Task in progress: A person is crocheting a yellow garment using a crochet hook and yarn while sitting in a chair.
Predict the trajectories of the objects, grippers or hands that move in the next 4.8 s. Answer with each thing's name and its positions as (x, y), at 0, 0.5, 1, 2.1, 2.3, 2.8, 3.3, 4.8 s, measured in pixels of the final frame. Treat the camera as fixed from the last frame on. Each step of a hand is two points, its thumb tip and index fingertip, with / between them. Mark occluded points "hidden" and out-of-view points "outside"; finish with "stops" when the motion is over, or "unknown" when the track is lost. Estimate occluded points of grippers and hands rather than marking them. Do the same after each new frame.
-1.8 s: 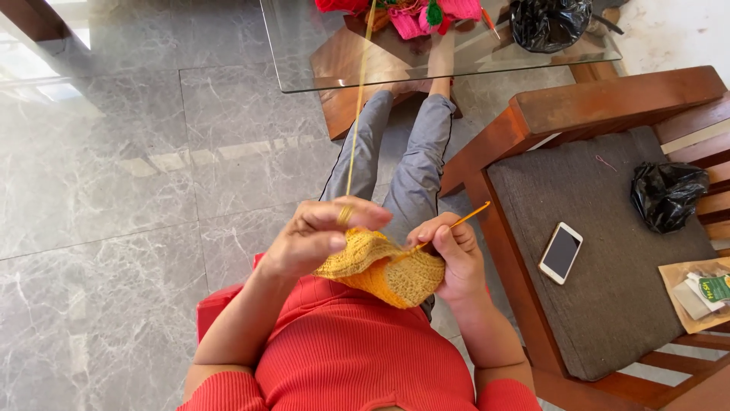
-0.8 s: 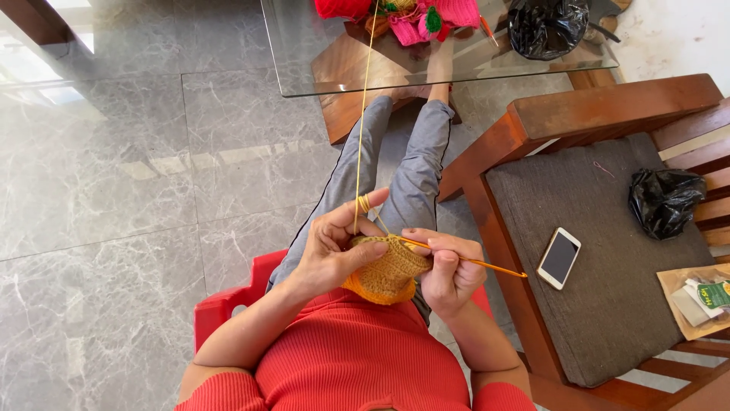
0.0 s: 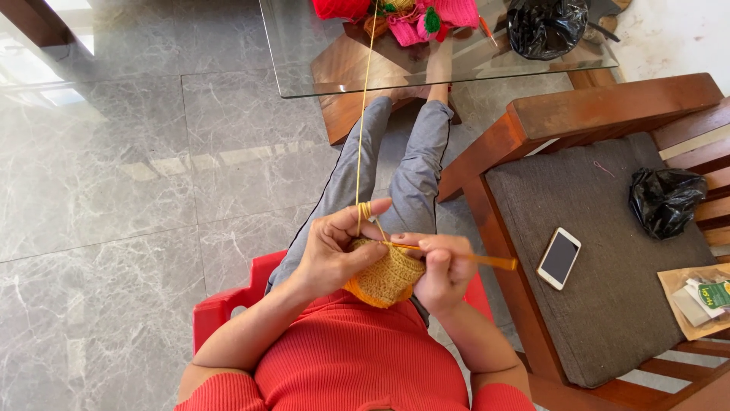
orange crochet hook: (454, 255) (413, 262) (440, 266) (411, 273) (413, 264) (443, 228) (449, 237) (461, 267)
left hand: (387, 248)/(388, 204) (396, 249)/(386, 197) (382, 242)/(377, 205) (392, 244)/(352, 165) (397, 255)/(359, 171) (392, 258)/(376, 177) (388, 254)/(379, 181) (391, 261)/(391, 201)
right hand: (442, 252)/(425, 247) (398, 252)/(398, 243) (422, 260)/(413, 244) (392, 254)/(391, 245) (396, 252)/(396, 243) (444, 224)/(428, 227) (432, 233)/(423, 236) (457, 268)/(438, 258)

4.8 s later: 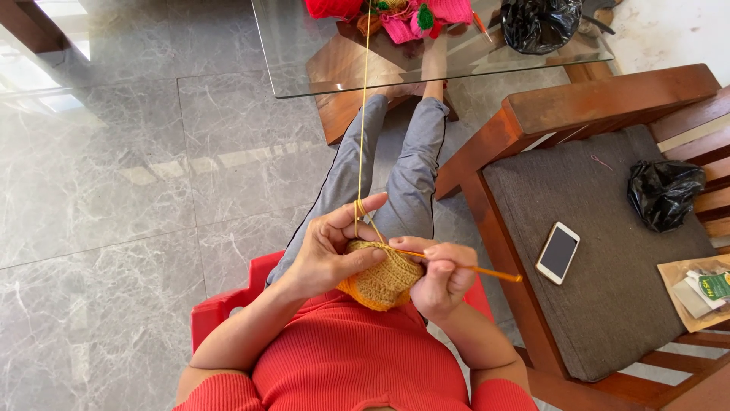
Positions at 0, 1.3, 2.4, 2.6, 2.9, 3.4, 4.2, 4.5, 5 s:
yellow crocheted garment: (381, 276) (443, 248) (454, 254) (452, 253) (442, 253) (442, 247) (430, 235) (429, 242) (405, 241)
orange crochet hook: (454, 264) (463, 180) (466, 218) (472, 223) (475, 224) (499, 233) (463, 190) (445, 208) (452, 209)
left hand: (384, 259)/(384, 199) (432, 184)/(415, 193) (425, 217)/(420, 223) (430, 225)/(425, 231) (435, 221)/(433, 216) (416, 187)/(419, 151) (409, 217)/(410, 158) (411, 207)/(388, 151) (408, 215)/(404, 167)
right hand: (450, 265)/(431, 255) (510, 231)/(517, 220) (528, 226)/(535, 220) (472, 233)/(486, 205) (450, 215)/(449, 207) (470, 230)/(463, 228) (437, 192)/(433, 190) (418, 195)/(417, 188) (436, 203)/(434, 198)

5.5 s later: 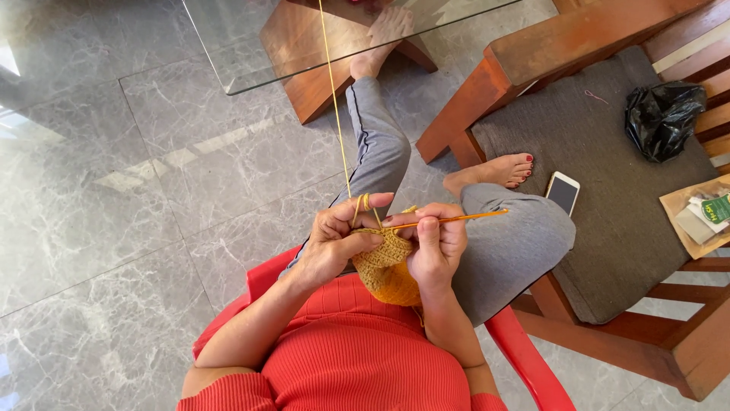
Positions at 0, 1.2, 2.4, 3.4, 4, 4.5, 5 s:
orange crochet hook: (444, 220) (410, 247) (438, 260) (430, 256) (445, 257) (445, 238) (435, 224)
left hand: (379, 239)/(383, 196) (385, 223)/(378, 184) (377, 243)/(380, 214) (381, 242)/(383, 199) (369, 242)/(377, 214) (374, 249)/(378, 231) (377, 235)/(376, 221)
right hand: (432, 218)/(422, 213) (389, 225)/(391, 219) (416, 243)/(412, 234) (409, 249)/(408, 234) (434, 255)/(423, 244) (438, 239)/(422, 237) (423, 221)/(417, 220)

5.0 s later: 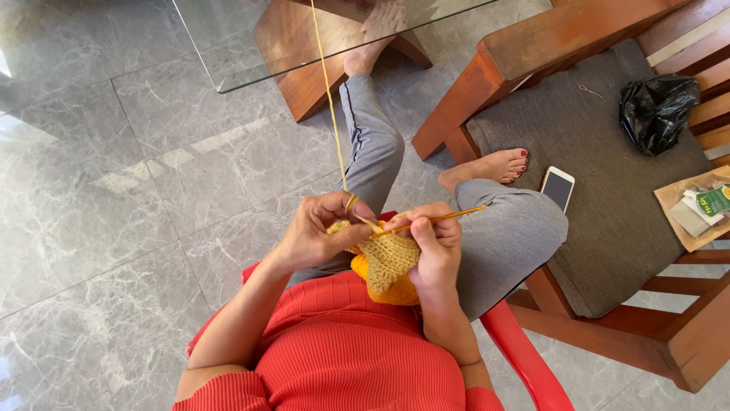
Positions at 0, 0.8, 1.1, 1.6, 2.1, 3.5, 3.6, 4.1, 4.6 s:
orange crochet hook: (430, 220) (418, 272) (441, 225) (441, 210) (443, 234) (416, 246) (417, 244) (412, 248) (442, 245)
left hand: (372, 232)/(371, 218) (390, 247)/(366, 168) (390, 250)/(381, 180) (385, 247)/(378, 182) (379, 239)/(376, 185) (384, 235)/(377, 187) (390, 242)/(380, 183) (388, 238)/(378, 182) (383, 235)/(378, 197)
right hand: (418, 218)/(412, 217) (400, 241)/(403, 237) (435, 224)/(424, 218) (436, 211)/(425, 210) (417, 230)/(413, 225) (390, 227)/(391, 220) (396, 227)/(398, 218) (391, 233)/(394, 225) (427, 235)/(415, 233)

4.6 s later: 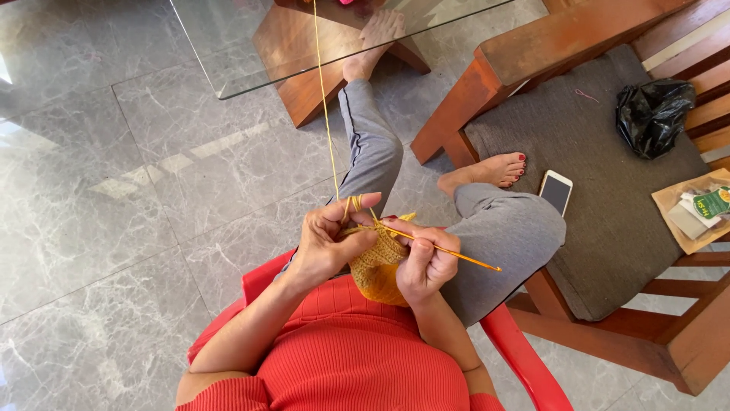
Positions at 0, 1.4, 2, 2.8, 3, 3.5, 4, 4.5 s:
orange crochet hook: (439, 248) (440, 232) (431, 235) (425, 247) (426, 254) (442, 252) (422, 249) (425, 239)
left hand: (381, 239)/(376, 201) (380, 239)/(367, 179) (385, 242)/(359, 170) (378, 247)/(341, 166) (378, 246)/(344, 164) (364, 256)/(377, 188) (379, 250)/(364, 179) (387, 262)/(373, 181)
right hand: (425, 238)/(413, 237) (431, 228)/(419, 229) (416, 230)/(410, 227) (411, 241)/(401, 233) (416, 246)/(407, 236) (444, 252)/(427, 247) (408, 240)/(398, 235) (421, 234)/(409, 227)

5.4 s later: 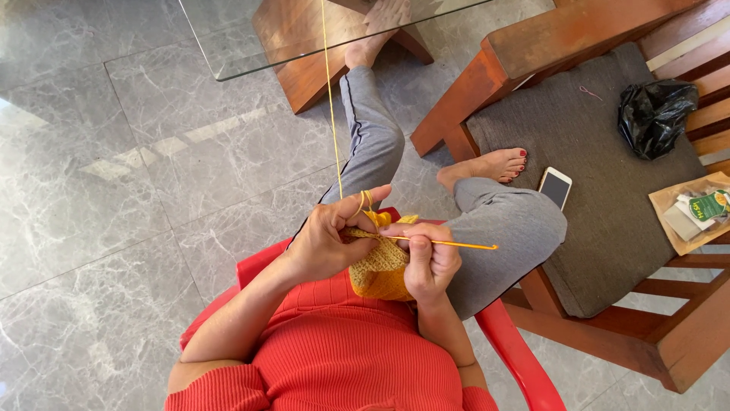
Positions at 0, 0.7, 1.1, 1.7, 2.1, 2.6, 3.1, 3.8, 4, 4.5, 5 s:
yellow crocheted garment: (381, 265) (374, 258) (374, 263) (381, 264) (382, 263) (388, 308) (356, 281) (358, 275) (350, 280) (355, 280) (354, 275)
orange crochet hook: (437, 242) (408, 262) (411, 256) (452, 254) (439, 239) (468, 260) (390, 241) (436, 234) (426, 242) (432, 218) (388, 234)
left hand: (373, 242)/(385, 188) (377, 225)/(383, 189) (388, 243)/(390, 189) (385, 245)/(392, 211) (385, 260)/(396, 217) (355, 254)/(351, 254) (362, 222)/(322, 155) (360, 222)/(342, 163) (354, 222)/(343, 171) (360, 239)/(367, 194) (371, 220)/(356, 174)
right hand: (419, 236)/(407, 236) (387, 243)/(386, 229) (395, 246)/(396, 234) (448, 254)/(431, 250) (429, 232)/(415, 230) (440, 265)/(417, 266) (364, 216)/(368, 207) (418, 225)/(408, 217) (409, 234)/(399, 226) (432, 217)/(418, 221) (367, 219)/(371, 209)

